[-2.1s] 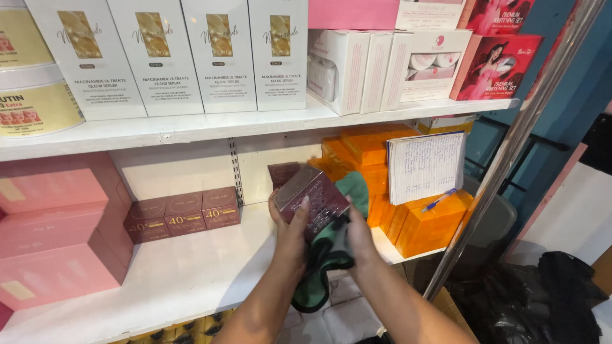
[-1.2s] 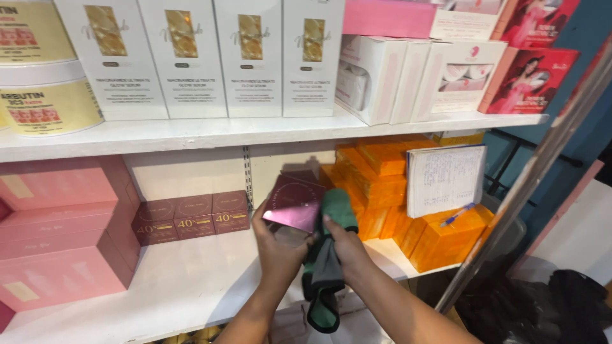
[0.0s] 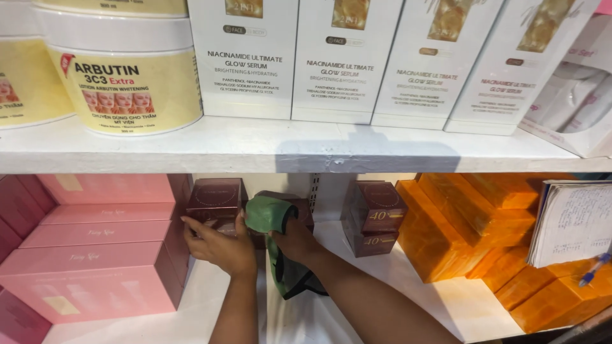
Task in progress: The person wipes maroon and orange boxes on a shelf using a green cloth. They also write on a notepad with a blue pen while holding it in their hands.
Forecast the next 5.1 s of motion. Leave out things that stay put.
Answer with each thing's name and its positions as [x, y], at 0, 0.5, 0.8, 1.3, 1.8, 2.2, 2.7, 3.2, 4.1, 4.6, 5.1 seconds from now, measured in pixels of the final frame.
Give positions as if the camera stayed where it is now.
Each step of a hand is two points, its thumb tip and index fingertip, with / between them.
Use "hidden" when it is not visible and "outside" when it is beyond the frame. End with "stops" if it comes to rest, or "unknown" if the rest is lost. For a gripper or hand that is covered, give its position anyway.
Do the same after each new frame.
small maroon box: [379, 206] [379, 206] [379, 206] [379, 206] [379, 206] [380, 204] [423, 241] [536, 314] [485, 271] [523, 265] [566, 283]
green and grey cloth: [282, 244] [282, 244] [290, 246] [398, 265] [465, 250] [469, 251] [460, 247] [480, 254] [451, 310] [528, 329] [553, 282]
left hand: [242, 214]/[181, 219] [229, 212]/[200, 224] [231, 213]/[212, 225] [341, 237]/[323, 223] [401, 235]/[383, 200] [391, 214]/[365, 206] [421, 265]/[380, 219] [504, 316]/[467, 224] [503, 307]/[413, 205] [500, 268]/[418, 231] [563, 311]/[456, 252]
right hand: [270, 232]/[274, 221] [270, 234]/[265, 219] [281, 230]/[286, 211] [394, 243]/[389, 220] [472, 237]/[457, 222] [473, 239]/[455, 226] [457, 232]/[450, 212] [468, 222]/[443, 203] [469, 234]/[443, 229] [582, 275]/[507, 244] [572, 250]/[563, 224]

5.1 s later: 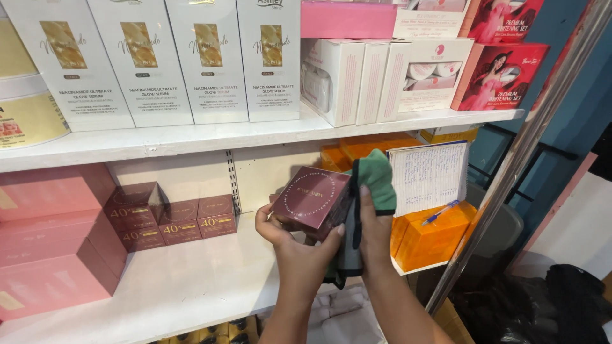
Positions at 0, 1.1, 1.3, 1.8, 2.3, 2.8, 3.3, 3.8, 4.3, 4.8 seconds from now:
small maroon box: [312, 202] [311, 209] [294, 203] [262, 218] [177, 220] [176, 210] [174, 206] [180, 203] [178, 210] [178, 210]
small maroon box: [269, 204] [269, 204] [269, 204] [269, 204] [269, 204] [269, 204] [269, 204] [269, 204] [269, 204] [296, 215]
green and grey cloth: [361, 215] [334, 250] [329, 249] [308, 254] [258, 242] [240, 230] [225, 236] [232, 232] [304, 232] [356, 242]
left hand: [338, 226]/[275, 201] [304, 217]/[276, 198] [312, 225]/[262, 200] [290, 241]/[232, 226] [208, 223]/[153, 232] [208, 212]/[154, 222] [210, 233]/[167, 231] [212, 225]/[181, 228] [260, 237]/[244, 233] [310, 232]/[270, 219]
right hand: [365, 190]/[366, 174] [328, 194]/[310, 190] [334, 207]/[312, 202] [300, 222]/[295, 229] [250, 237]/[249, 218] [227, 220]/[222, 206] [207, 229]/[208, 213] [218, 216]/[214, 204] [310, 213]/[304, 211] [359, 233]/[353, 219]

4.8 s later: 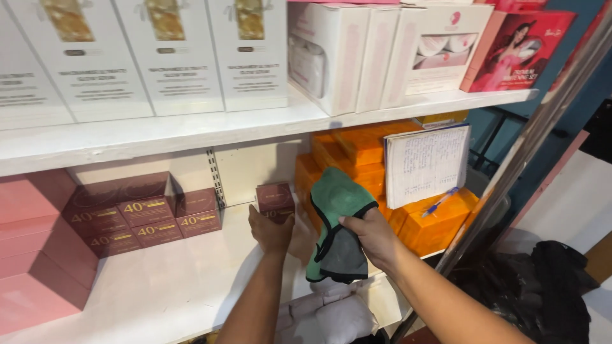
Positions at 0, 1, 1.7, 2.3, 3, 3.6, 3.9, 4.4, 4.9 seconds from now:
small maroon box: [275, 202] [297, 232] [309, 290] [332, 314] [295, 239] [286, 252] [268, 250] [296, 250] [316, 285]
green and grey cloth: [339, 226] [353, 232] [312, 225] [331, 207] [329, 254] [337, 242] [311, 262] [325, 279] [334, 309]
left hand: [293, 216]/[249, 205] [293, 248]/[260, 222] [318, 276]/[277, 224] [317, 295]/[294, 217] [324, 233]/[252, 214] [311, 246]/[247, 216] [301, 242]/[233, 219] [319, 260]/[258, 217] [311, 277]/[285, 232]
right hand: [343, 218]/[337, 203] [353, 211]/[347, 202] [311, 225]/[313, 218] [326, 186]/[309, 185] [336, 230]/[322, 224] [354, 195]/[328, 185] [327, 225]/[303, 226] [340, 216]/[313, 211] [343, 224]/[320, 221]

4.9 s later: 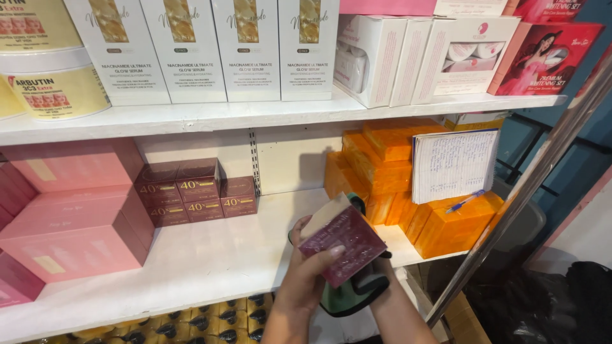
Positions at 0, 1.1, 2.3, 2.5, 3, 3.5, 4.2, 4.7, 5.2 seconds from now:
small maroon box: [339, 243] [449, 267] [243, 199] [238, 187] [236, 176] [239, 180] [231, 183] stops
green and grey cloth: [352, 289] [432, 250] [304, 258] [303, 257] [295, 249] [291, 242] [314, 247] [286, 244] [286, 244]
spiral notepad: [455, 165] [455, 165] [455, 165] [455, 165] [455, 165] [455, 165] [455, 165] [455, 165] [436, 167]
left hand: [334, 252]/[313, 215] [427, 291]/[375, 239] [275, 216]/[233, 205] [272, 204]/[228, 195] [266, 194]/[242, 195] [264, 196]/[242, 198] [305, 237]/[293, 228] [394, 225]/[386, 205] [409, 196]/[376, 177]
right hand: [365, 213]/[345, 209] [431, 247]/[419, 218] [294, 227]/[292, 233] [290, 218]/[291, 223] [282, 207]/[282, 203] [283, 205]/[284, 197] [327, 256]/[328, 230] [443, 220]/[441, 206] [426, 210]/[426, 195]

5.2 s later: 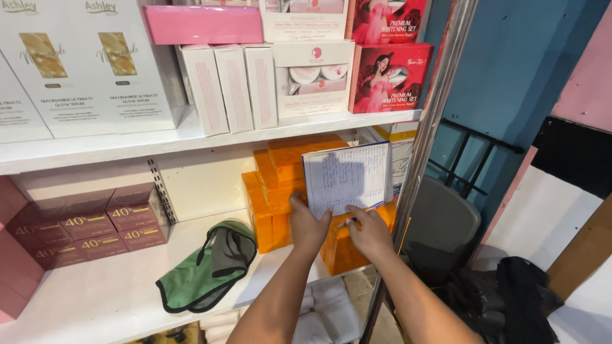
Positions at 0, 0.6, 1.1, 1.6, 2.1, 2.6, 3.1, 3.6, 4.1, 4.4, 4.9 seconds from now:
spiral notepad: [347, 179] [349, 181] [351, 177] [325, 180] [323, 208] [340, 218] [337, 257] [344, 233] [318, 248] [315, 243] [306, 237]
blue pen: [365, 211] [366, 210] [371, 203] [358, 205] [435, 222] [432, 195] [350, 191] [304, 238] [352, 254] [378, 243] [360, 230]
left hand: [330, 209]/[297, 192] [332, 197]/[309, 192] [323, 198]/[325, 190] [296, 206]/[296, 191] [297, 239]/[298, 224] [302, 261]/[306, 235] [285, 284]/[298, 242] [312, 259]/[302, 221] [294, 271]/[285, 237] [287, 266]/[279, 230] [285, 289]/[284, 237]
right hand: [348, 221]/[349, 206] [344, 221]/[350, 218] [345, 218]/[355, 214] [366, 220]/[371, 204] [394, 179]/[388, 170] [410, 149]/[414, 149] [308, 170]/[327, 160] [292, 217]/[292, 188] [330, 237]/[348, 200] [343, 221]/[345, 207] [335, 209]/[336, 198]

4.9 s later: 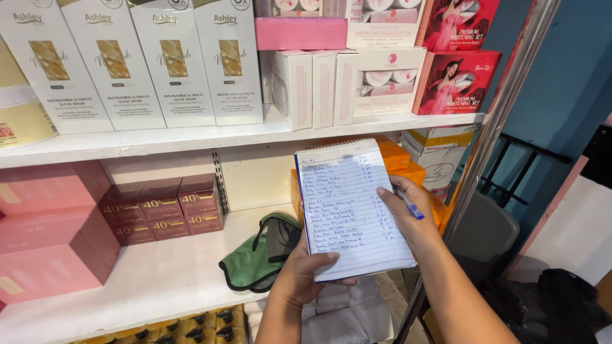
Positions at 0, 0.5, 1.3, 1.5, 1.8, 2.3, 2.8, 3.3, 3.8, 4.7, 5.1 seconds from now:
spiral notepad: [354, 210] [346, 198] [340, 204] [337, 196] [336, 195] [348, 190] [355, 189] [356, 189] stops
blue pen: [407, 203] [361, 204] [360, 239] [371, 234] [382, 212] [401, 214] [401, 215] [403, 214] [403, 213] [408, 216] [410, 217]
left hand: [334, 254]/[329, 213] [335, 243]/[331, 205] [332, 256]/[333, 209] [330, 255]/[333, 209] [329, 248]/[337, 217] [342, 249]/[355, 214] [345, 248]/[357, 214] [346, 247]/[359, 214] [346, 247]/[359, 215] stops
right hand: [378, 189]/[377, 181] [344, 187]/[323, 186] [315, 223]/[322, 210] [317, 218]/[323, 213] [333, 204]/[337, 219] [339, 212]/[355, 223] [342, 210]/[355, 222] [344, 210]/[357, 221] [344, 211]/[358, 222] [348, 213]/[362, 225] [350, 213]/[364, 223]

